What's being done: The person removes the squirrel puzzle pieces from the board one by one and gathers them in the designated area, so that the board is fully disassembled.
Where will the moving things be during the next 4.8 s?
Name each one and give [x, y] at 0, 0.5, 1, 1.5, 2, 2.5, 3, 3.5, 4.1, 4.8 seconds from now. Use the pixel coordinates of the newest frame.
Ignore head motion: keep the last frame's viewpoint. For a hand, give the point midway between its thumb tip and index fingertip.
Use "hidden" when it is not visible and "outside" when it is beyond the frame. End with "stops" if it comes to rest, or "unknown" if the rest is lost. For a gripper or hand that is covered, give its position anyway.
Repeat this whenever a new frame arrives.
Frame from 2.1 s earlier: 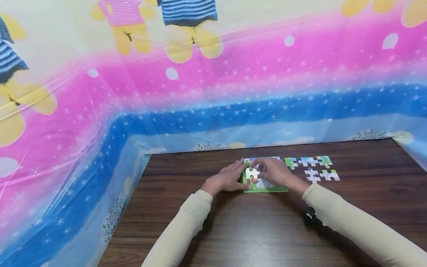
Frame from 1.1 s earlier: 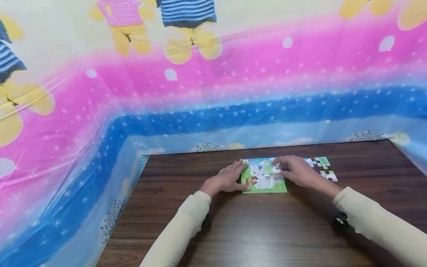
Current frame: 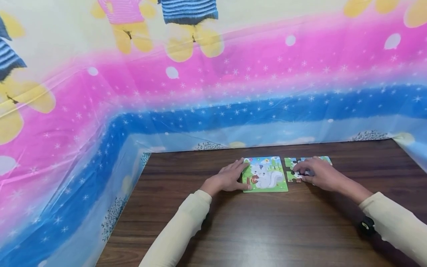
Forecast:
right hand: [289, 173] [276, 174] [267, 178] [269, 178] [269, 176] [270, 177] stops

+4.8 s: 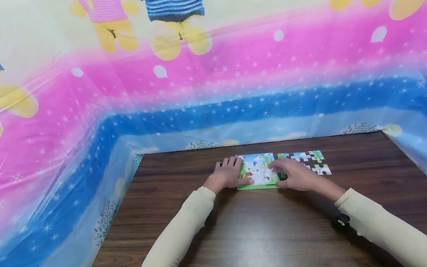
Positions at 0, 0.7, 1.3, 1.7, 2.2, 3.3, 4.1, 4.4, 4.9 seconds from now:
white and green corner puzzle piece: [273, 177] [310, 176] [332, 185] stops
right hand: [265, 174] [303, 172] [321, 182] [320, 181] [287, 172] [253, 179] stops

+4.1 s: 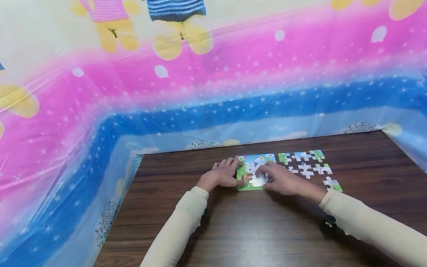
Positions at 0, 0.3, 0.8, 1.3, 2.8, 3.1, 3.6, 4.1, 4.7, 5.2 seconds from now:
mostly white edge puzzle piece: [258, 180] [259, 180] [260, 179] [296, 182] [305, 188] [306, 189] [312, 189] stops
right hand: [253, 179] [253, 179] [254, 178] [290, 180] [295, 184] [298, 186] [301, 184] [257, 175] [242, 177] [242, 178]

